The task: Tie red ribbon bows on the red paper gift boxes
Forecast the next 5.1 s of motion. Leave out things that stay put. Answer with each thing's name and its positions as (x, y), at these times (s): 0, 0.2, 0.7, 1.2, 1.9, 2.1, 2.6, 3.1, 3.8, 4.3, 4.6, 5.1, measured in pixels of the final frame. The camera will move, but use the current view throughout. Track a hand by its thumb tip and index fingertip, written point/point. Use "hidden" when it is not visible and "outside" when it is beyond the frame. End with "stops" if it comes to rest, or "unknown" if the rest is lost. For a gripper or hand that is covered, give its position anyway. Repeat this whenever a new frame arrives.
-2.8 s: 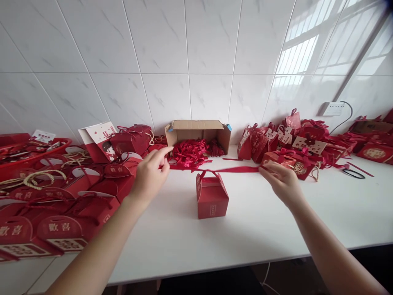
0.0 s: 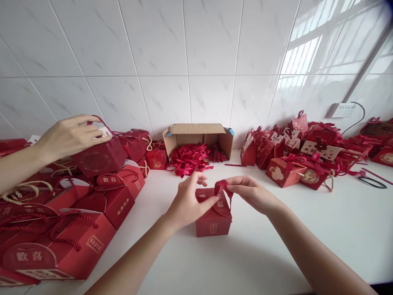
red paper gift box with gold characters: (213, 215) (213, 215) (212, 212) (215, 212) (212, 214) (213, 213) (212, 217) (213, 218) (212, 216) (209, 220) stops
red satin ribbon: (220, 189) (219, 187) (209, 194) (210, 193) (212, 181) (211, 187) (211, 191) (210, 194) (213, 194) (211, 208) (210, 208) (209, 210)
left hand: (216, 196)/(207, 183) (215, 186)/(211, 172) (205, 198)/(202, 185) (192, 199)/(185, 201) (204, 167)/(207, 167) (199, 179)/(195, 189) (207, 197)/(209, 198) (208, 198)/(208, 199) (211, 201)/(211, 198) (207, 202)/(208, 204) (206, 203)/(206, 205) (205, 203)/(206, 207)
right hand: (226, 187)/(220, 191) (223, 187)/(218, 189) (213, 191)/(211, 197) (216, 194)/(214, 199) (212, 192)/(215, 207) (212, 192)/(214, 207) (213, 193)/(219, 192) (213, 201)/(210, 200) (211, 195)/(208, 203) (229, 208)/(218, 198) (222, 204)/(217, 193) (234, 226)/(224, 215)

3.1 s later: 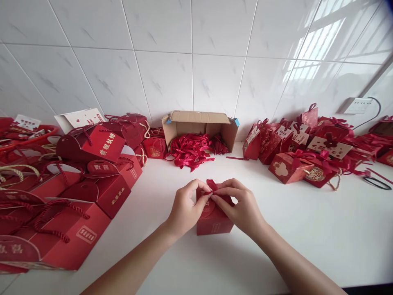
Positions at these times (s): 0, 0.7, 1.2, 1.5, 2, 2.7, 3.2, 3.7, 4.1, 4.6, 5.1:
red paper gift box with gold characters: (214, 215) (213, 213) (211, 217) (210, 217) (209, 218) (211, 222) (211, 218) (210, 218) (211, 219) stops
red satin ribbon: (212, 188) (215, 189) (213, 204) (211, 204) (210, 206) (209, 204) (207, 206) (207, 207) (209, 208) (208, 207) (207, 205)
left hand: (209, 193)/(210, 194) (212, 196)/(212, 193) (208, 197)/(209, 199) (207, 198)/(207, 200) (206, 199)/(207, 203) (204, 199)/(207, 201) (202, 192)/(204, 195) (204, 205)/(205, 204) (207, 211)/(201, 206) (212, 200)/(202, 201) (216, 195)/(209, 201)
right hand: (215, 196)/(211, 195) (213, 190)/(209, 198) (232, 205)/(221, 194) (225, 200)/(219, 187) (238, 226)/(227, 213) (220, 207)/(203, 206) unknown

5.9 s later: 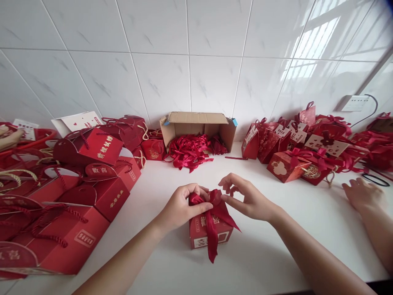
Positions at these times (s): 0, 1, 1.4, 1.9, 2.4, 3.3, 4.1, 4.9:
right hand: (223, 195)/(221, 190) (221, 202)/(211, 193) (218, 199)/(214, 202) (221, 192)/(222, 201) (223, 189)/(226, 199) (227, 194)/(223, 186) (225, 193)/(219, 190) (227, 195)/(226, 196)

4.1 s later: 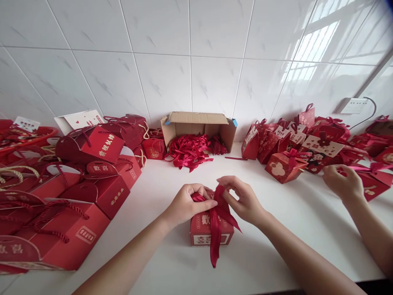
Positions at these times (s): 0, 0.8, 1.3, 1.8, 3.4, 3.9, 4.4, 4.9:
red paper gift box with gold characters: (211, 223) (212, 223) (213, 224) (212, 224) (288, 164) stops
red satin ribbon: (216, 205) (217, 207) (218, 208) (213, 211) (291, 156) stops
red gift box with cord handle: (91, 145) (91, 145) (91, 145) (91, 145) (91, 145) (92, 144) (84, 137) (205, 179)
left hand: (217, 203)/(201, 204) (217, 204)/(202, 204) (219, 206)/(202, 206) (204, 179)/(204, 198) (196, 182)/(196, 184) (119, 139)/(65, 130) (109, 139)/(34, 128) (199, 193)/(194, 154)
right hand: (225, 192)/(219, 188) (227, 194)/(225, 195) (224, 186)/(227, 190) (225, 196)/(221, 189) (275, 164)/(313, 156) (238, 179)/(245, 162) (240, 178)/(245, 162) (233, 166)/(233, 156)

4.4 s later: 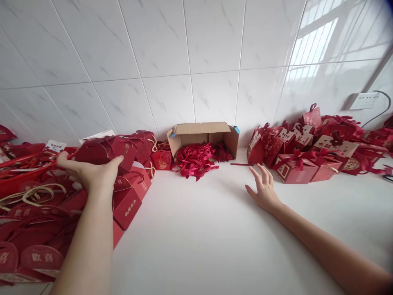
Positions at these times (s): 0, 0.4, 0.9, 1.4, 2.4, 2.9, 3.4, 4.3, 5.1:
red gift box with cord handle: (104, 156) (211, 188) (216, 194) (216, 194) (218, 197) (217, 196) (217, 198) (217, 188) (212, 193)
red satin ribbon: hidden hidden (206, 166) (233, 138) (246, 183) (243, 188) (241, 193) (229, 170) (226, 182)
left hand: (124, 155)/(67, 151) (206, 201)/(199, 163) (196, 168)/(194, 165) (194, 158)/(190, 155) (218, 187)/(216, 186) (220, 186)/(219, 184) (221, 184)/(221, 186) (212, 164)/(207, 167) (205, 168)/(200, 173)
right hand: (248, 184)/(250, 168) (239, 172)/(238, 162) (212, 168)/(211, 165) (259, 125)/(257, 129) (238, 174)/(239, 181) unknown

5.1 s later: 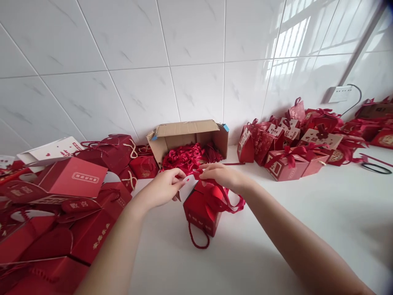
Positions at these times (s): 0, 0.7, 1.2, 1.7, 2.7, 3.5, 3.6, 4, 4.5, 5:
red gift box with cord handle: (203, 206) (205, 211) (205, 214) (212, 215) stops
red satin ribbon: (218, 193) (216, 199) (215, 198) (188, 186) (205, 205) (212, 199) (212, 198) (213, 201) (216, 206) (215, 207)
left hand: (192, 179)/(187, 184) (194, 184)/(191, 185) (193, 186)/(192, 191) (102, 156)/(86, 145) (188, 253)/(192, 253) (174, 203)/(169, 207) (171, 204)/(167, 206) (158, 196)/(151, 201) (149, 142)/(168, 148) (169, 128)/(171, 130)

